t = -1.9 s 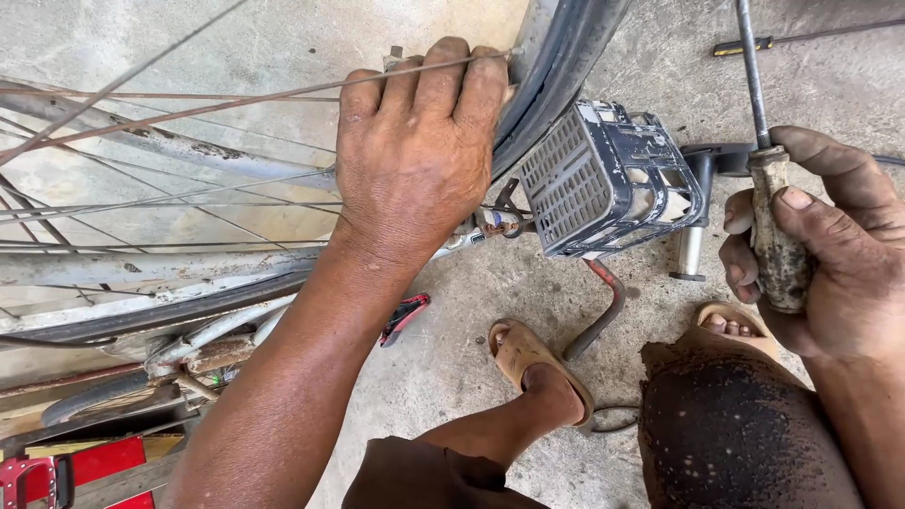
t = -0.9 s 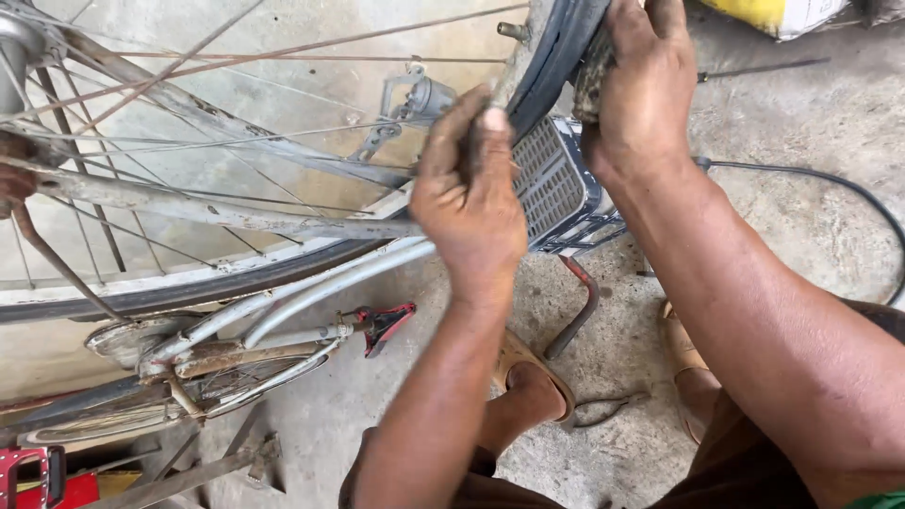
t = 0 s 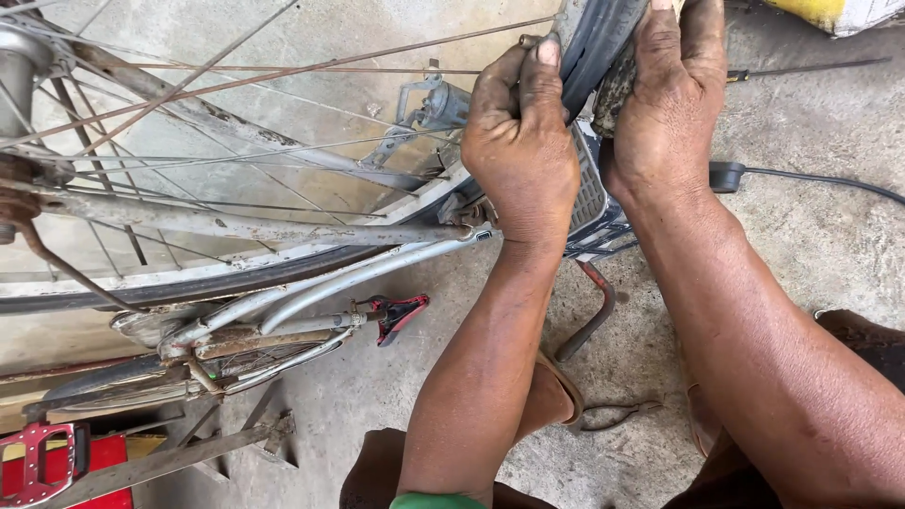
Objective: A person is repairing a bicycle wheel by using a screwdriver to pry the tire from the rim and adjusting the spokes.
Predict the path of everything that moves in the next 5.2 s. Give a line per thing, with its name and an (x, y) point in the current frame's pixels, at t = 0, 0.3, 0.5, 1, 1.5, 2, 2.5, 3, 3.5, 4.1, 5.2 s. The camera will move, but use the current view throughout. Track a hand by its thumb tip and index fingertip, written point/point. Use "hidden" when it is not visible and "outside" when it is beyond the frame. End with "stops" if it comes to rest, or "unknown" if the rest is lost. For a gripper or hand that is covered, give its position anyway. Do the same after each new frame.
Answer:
left hand: (543, 55)/(541, 53) (557, 50)/(516, 10) (537, 56)/(540, 37) (546, 82)/(515, 27) (538, 87)/(509, 38) (537, 77)/(520, 27) (526, 73)/(522, 46) (531, 70)/(528, 54) (546, 71)/(517, 20) (537, 68)/(526, 36) (547, 51)/(531, 73)

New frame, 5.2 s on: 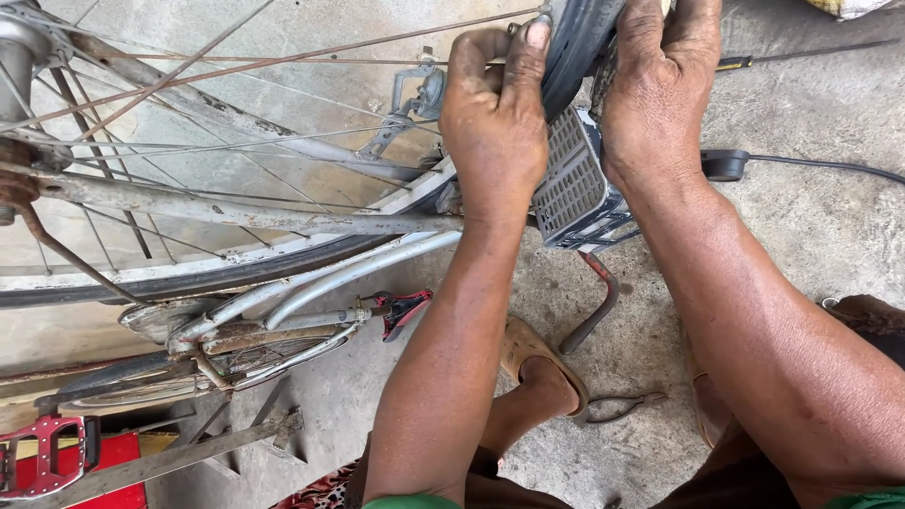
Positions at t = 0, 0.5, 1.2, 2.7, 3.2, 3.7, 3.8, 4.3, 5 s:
left hand: (537, 33)/(523, 56) (528, 41)/(514, 55) (537, 48)/(523, 19) (547, 45)/(520, 54) (541, 42)/(522, 53) (518, 68)/(507, 59) (492, 97)/(478, 77) (515, 64)/outside (524, 65)/(509, 12)

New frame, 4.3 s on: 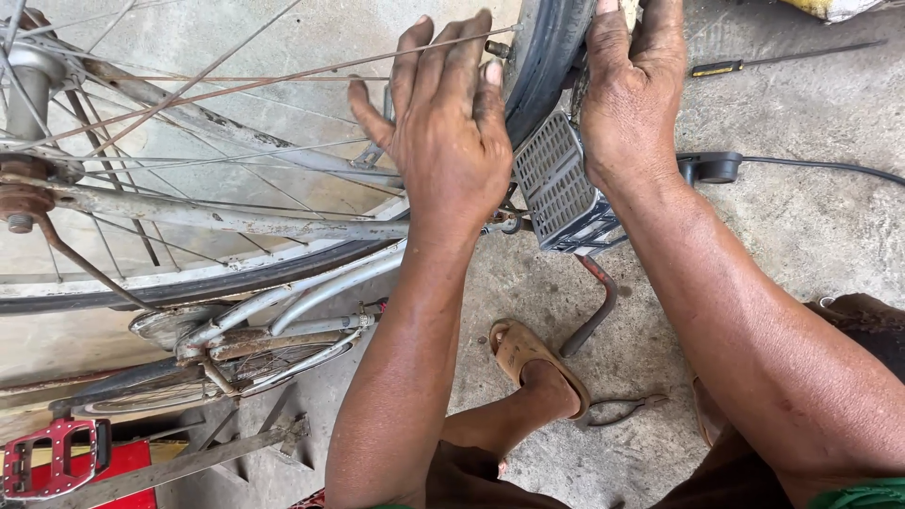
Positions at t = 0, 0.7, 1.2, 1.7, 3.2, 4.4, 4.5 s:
left hand: (495, 77)/(483, 18) (506, 77)/(490, 28) (497, 71)/(499, 43) (499, 64)/(493, 40) (510, 37)/(478, 27) (501, 52)/(498, 30) (509, 44)/(480, 35)

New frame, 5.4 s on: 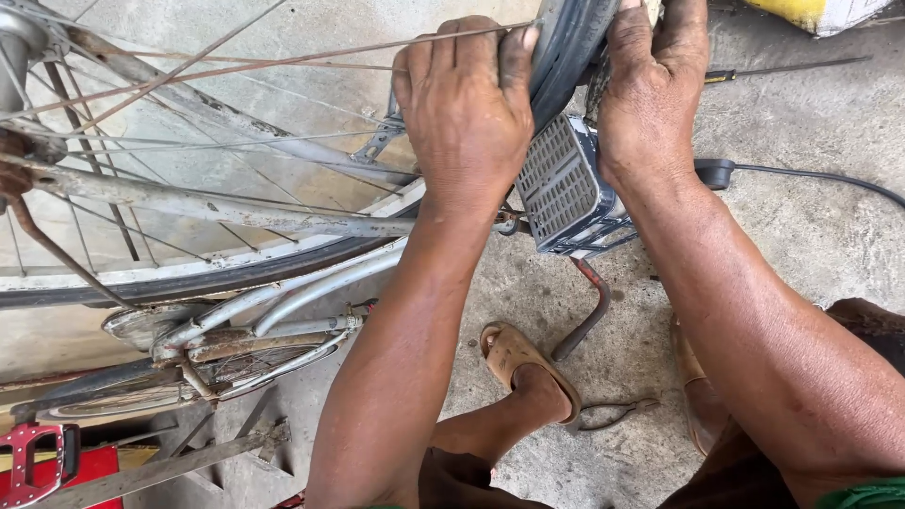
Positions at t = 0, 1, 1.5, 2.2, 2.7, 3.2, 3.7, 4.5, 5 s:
screwdriver with worn wooden handle: (598, 76) (600, 78) (601, 76) (599, 80) (597, 80) (599, 81) (602, 76) (621, 40) (623, 41)
left hand: (528, 37)/(489, 27) (531, 48)/(487, 41) (545, 43)/(491, 35) (522, 39)/(502, 40) (526, 40)/(483, 39) (529, 40)/(492, 37) (521, 42)/(483, 24) (507, 53)/(511, 42) (514, 55)/(511, 38)

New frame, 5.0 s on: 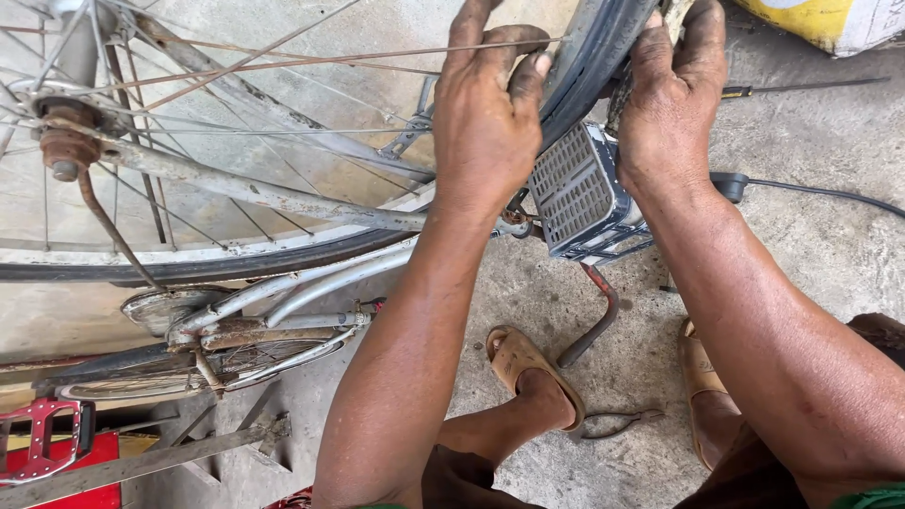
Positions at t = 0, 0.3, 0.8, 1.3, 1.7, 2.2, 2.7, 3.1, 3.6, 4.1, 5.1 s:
screwdriver with worn wooden handle: (651, 49) (655, 44) (656, 44) (654, 44) (651, 45) (658, 40) (657, 41) (658, 40) (660, 43) (662, 43) (564, 190)
spoked bicycle wheel with gray tire: (298, 110) (299, 110) (301, 109) (298, 110) (296, 111) (296, 108) (297, 110) (299, 110) (299, 112) (301, 112) (287, 161)
left hand: (543, 59)/(541, 43) (563, 57)/(536, 35) (569, 57)/(540, 35) (556, 50)/(536, 37) (552, 52)/(531, 50) (550, 53)/(534, 49) (547, 57)/(541, 46) (557, 54)/(545, 37) (542, 57)/(539, 50) (533, 66)/(528, 38) (458, 273)/(475, 266)
right hand: (654, 13)/(654, 0) (656, 14)/outside (657, 16)/outside (656, 14)/outside (654, 11)/outside (656, 8)/(651, 1) (660, 11)/outside (658, 13)/outside (660, 14)/outside (660, 12)/outside (516, 220)/(514, 204)

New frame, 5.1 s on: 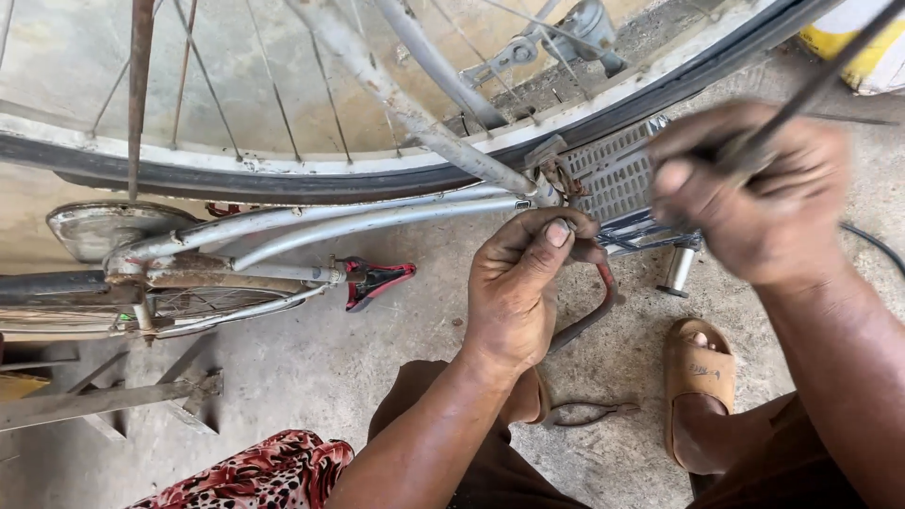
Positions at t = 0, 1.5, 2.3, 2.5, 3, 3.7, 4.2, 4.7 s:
screwdriver with worn wooden handle: (749, 148) outside (896, 40) (898, 38) (890, 41) (890, 39) (881, 42) (871, 43)
spoked bicycle wheel with gray tire: (368, 57) (368, 57) outside outside outside outside outside outside
left hand: (560, 232)/(578, 227) (648, 166)/(656, 114) outside outside outside outside outside outside
right hand: (667, 177)/(661, 159) outside outside/(869, 8) outside/(872, 6) outside/(863, 12) outside/(859, 5) outside/(856, 13) outside/(846, 13)

